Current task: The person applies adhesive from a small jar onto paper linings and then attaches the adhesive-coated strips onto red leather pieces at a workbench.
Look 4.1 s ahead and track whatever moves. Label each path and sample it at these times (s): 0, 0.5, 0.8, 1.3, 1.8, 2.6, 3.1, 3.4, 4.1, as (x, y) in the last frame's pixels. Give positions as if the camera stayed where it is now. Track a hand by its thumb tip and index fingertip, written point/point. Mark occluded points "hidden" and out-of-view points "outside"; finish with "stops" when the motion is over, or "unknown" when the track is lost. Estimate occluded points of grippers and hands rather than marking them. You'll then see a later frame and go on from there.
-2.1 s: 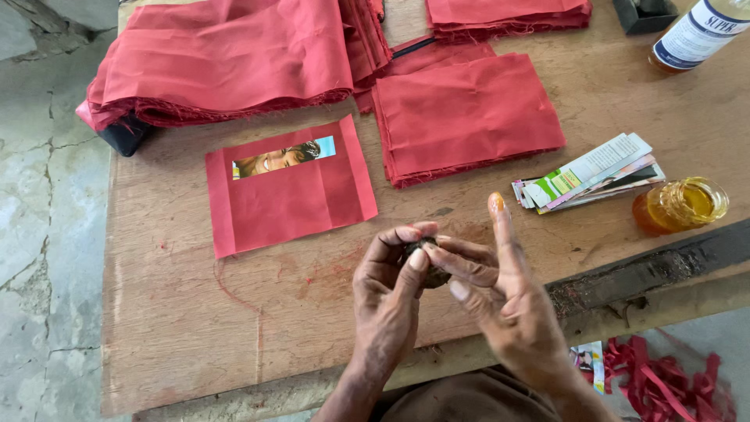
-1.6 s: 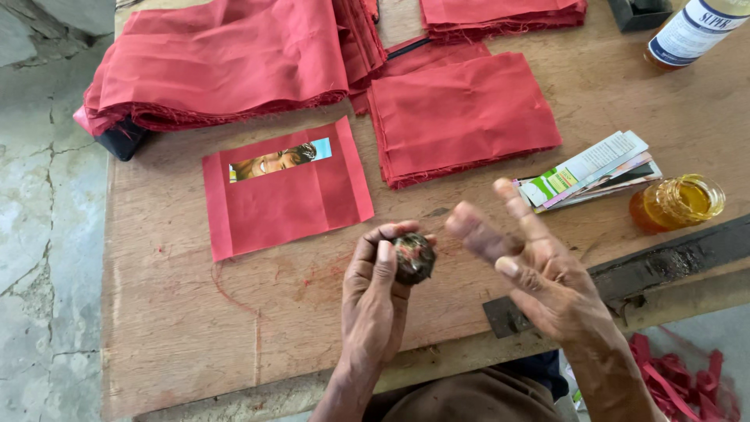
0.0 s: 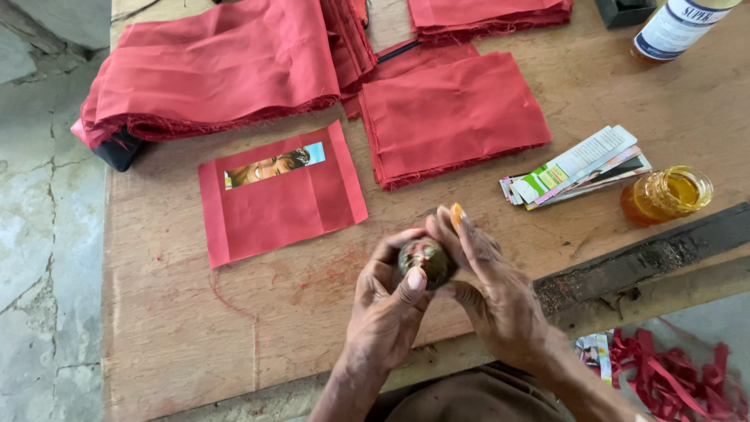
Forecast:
dark round lump of dried glue: (424, 263) (423, 262) (416, 258) (384, 236) (426, 246) (408, 243) (452, 267) (460, 292) (478, 304)
left hand: (416, 274)/(418, 233) (426, 273)/(416, 236) (427, 274)/(409, 236) (392, 254)/(369, 212) (443, 260)/(424, 219) (412, 249)/(390, 226) (442, 273)/(445, 221) (443, 319)/(447, 237) (472, 337)/(483, 291)
right hand: (443, 288)/(462, 216) (437, 286)/(469, 209) (433, 290)/(480, 216) (467, 300)/(508, 187) (444, 260)/(469, 209) (448, 294)/(525, 213) (456, 301)/(509, 205) (469, 332)/(518, 220) (490, 321)/(477, 226)

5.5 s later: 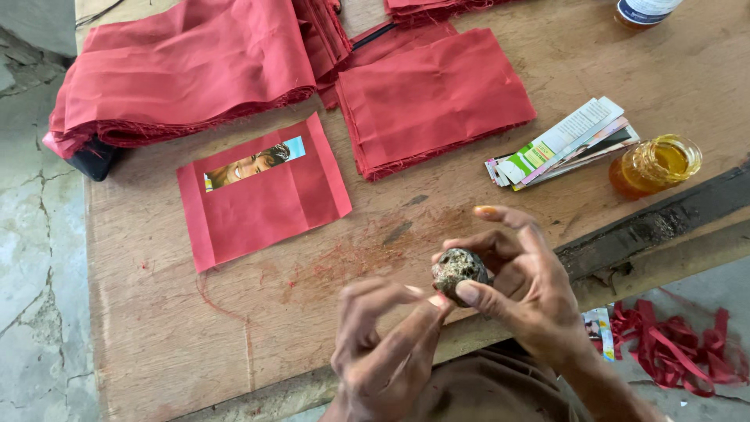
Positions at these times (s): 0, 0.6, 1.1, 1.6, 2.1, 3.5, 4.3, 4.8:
dark round lump of dried glue: (459, 274) (460, 302) (459, 300) (460, 285) (442, 254) (445, 233) stops
left hand: (451, 303)/(443, 294) (452, 330)/(441, 299) (449, 321)/(435, 296) (448, 303)/(432, 286) (434, 276)/(426, 255) (388, 277)/(426, 272) (360, 249)/(430, 268) (414, 266)/(413, 244)
right hand: (464, 289)/(471, 211) (481, 315)/(465, 233) (476, 320)/(472, 240) (472, 308)/(478, 239) (453, 264)/(483, 199) (436, 277)/(462, 200) (445, 266)/(447, 216) (465, 237)/(486, 158)

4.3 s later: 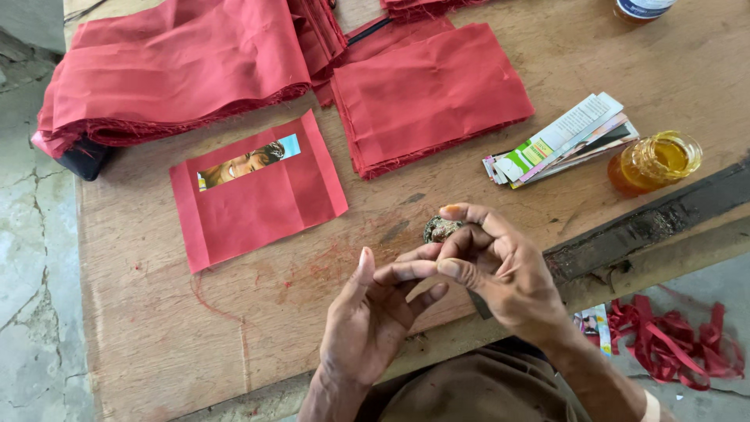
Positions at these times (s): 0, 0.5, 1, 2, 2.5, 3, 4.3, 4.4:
left hand: (357, 249)/(429, 268) (412, 266)/(412, 244) (450, 253)/(441, 231) (359, 243)/(380, 243) (374, 244)/(396, 249) (366, 247)/(388, 249) (402, 247)/(404, 227) (422, 258)/(407, 211)
right hand: (444, 266)/(447, 216) (465, 237)/(486, 156) (463, 250)/(472, 169) (455, 249)/(475, 173) (445, 260)/(462, 179) (441, 271)/(462, 206) (462, 238)/(486, 181) (459, 244)/(459, 190)

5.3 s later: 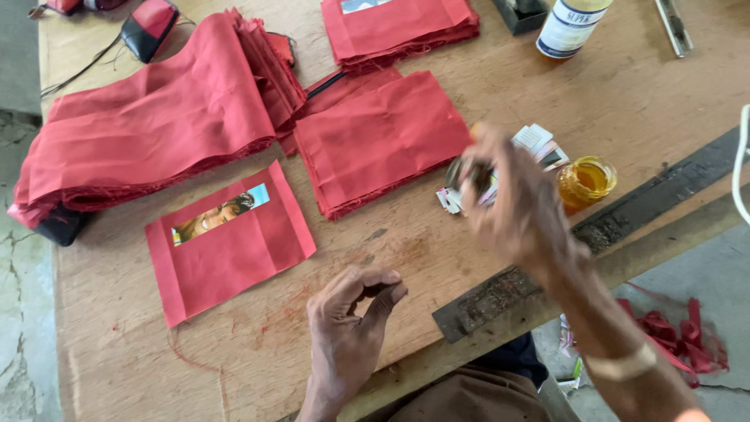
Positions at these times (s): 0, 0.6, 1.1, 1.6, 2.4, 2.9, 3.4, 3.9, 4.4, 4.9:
dark round lump of dried glue: (473, 177) (495, 112) (508, 105) stops
white and green printed paper strip: (524, 141) (524, 141) (524, 141) (524, 141) (524, 141) (524, 141) (514, 155) (495, 136) (519, 217) (533, 287)
left hand: (404, 287)/(397, 271) (437, 260)/(436, 246) (496, 188)/(473, 180) (487, 178)/(499, 172) (504, 209)/(487, 185) (472, 194)/(468, 185) (489, 178)/(481, 164) (474, 156)/(483, 156) (476, 245)/(499, 227) (501, 299)/(508, 291)
right hand: (471, 180)/(483, 135) (506, 117)/(505, 62) (607, 245)/(619, 175) (583, 229)/(590, 165) (507, 216)/(546, 151) (564, 193)/(574, 136) (548, 307)/(526, 233) (587, 277)/(575, 227) (582, 229)/(588, 173) (614, 232)/(611, 171)

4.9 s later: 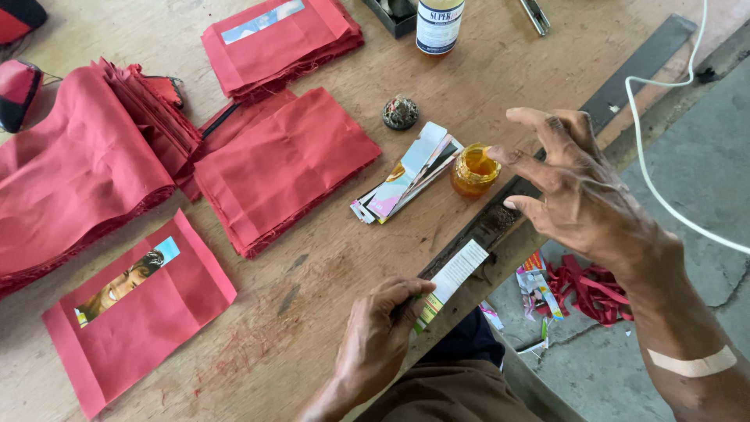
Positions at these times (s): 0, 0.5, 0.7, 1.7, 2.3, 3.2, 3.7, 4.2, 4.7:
white and green printed paper strip: (449, 281) (441, 278) (444, 278) (442, 278) (429, 284) (429, 284) (429, 284) (428, 283) (433, 277)
left hand: (424, 300)/(430, 290) (413, 297)/(420, 285) (417, 299)/(421, 287) (413, 303)/(420, 286) (357, 308)/(361, 286) (360, 313)/(354, 282) (356, 318)/(348, 291) (400, 345)/(374, 316) (395, 342)/(389, 319)
right hand: (509, 212)/(489, 160) (521, 275)/(531, 204) (496, 318)/(495, 232) (473, 343)/(457, 261) (432, 398)/(399, 328) (475, 324)/(453, 254) (466, 351)/(407, 305) (505, 304)/(467, 258) (417, 338)/(409, 296)

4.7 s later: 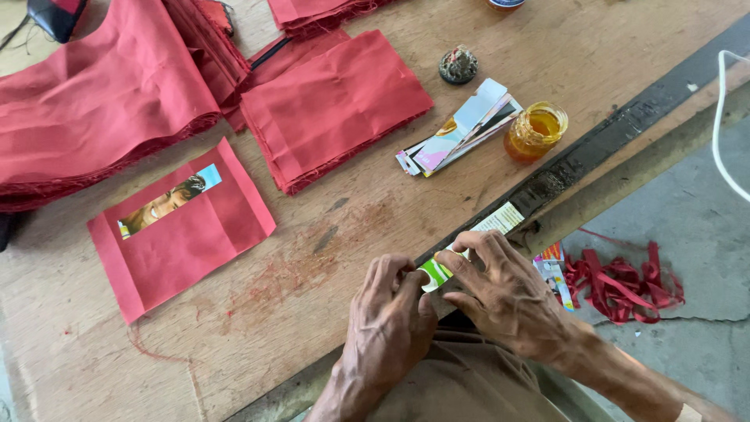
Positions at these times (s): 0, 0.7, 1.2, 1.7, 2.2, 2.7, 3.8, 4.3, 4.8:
white and green printed paper strip: (471, 243) (472, 244) (549, 208) (546, 223) (469, 239) (468, 236) (466, 239) (506, 258) (523, 238)
plain red rectangular piece: (335, 107) (335, 107) (335, 107) (335, 107) (336, 101) (337, 104) (342, 83) (307, 270) (312, 296)
left hand: (425, 299)/(422, 276) (429, 297)/(424, 284) (432, 301)/(410, 250) (361, 234)/(358, 198) (317, 163)/(322, 134) (344, 159)/(316, 151) (302, 92)/(309, 70) (335, 335)/(368, 276) (330, 387)/(369, 357)
right hand: (447, 300)/(444, 257) (440, 298)/(435, 263) (566, 217)/(574, 199) (548, 216)/(558, 203) (501, 246)/(509, 222) (497, 244)/(504, 220) (500, 247)/(503, 227) (571, 261)/(581, 242) (577, 227)/(590, 215)

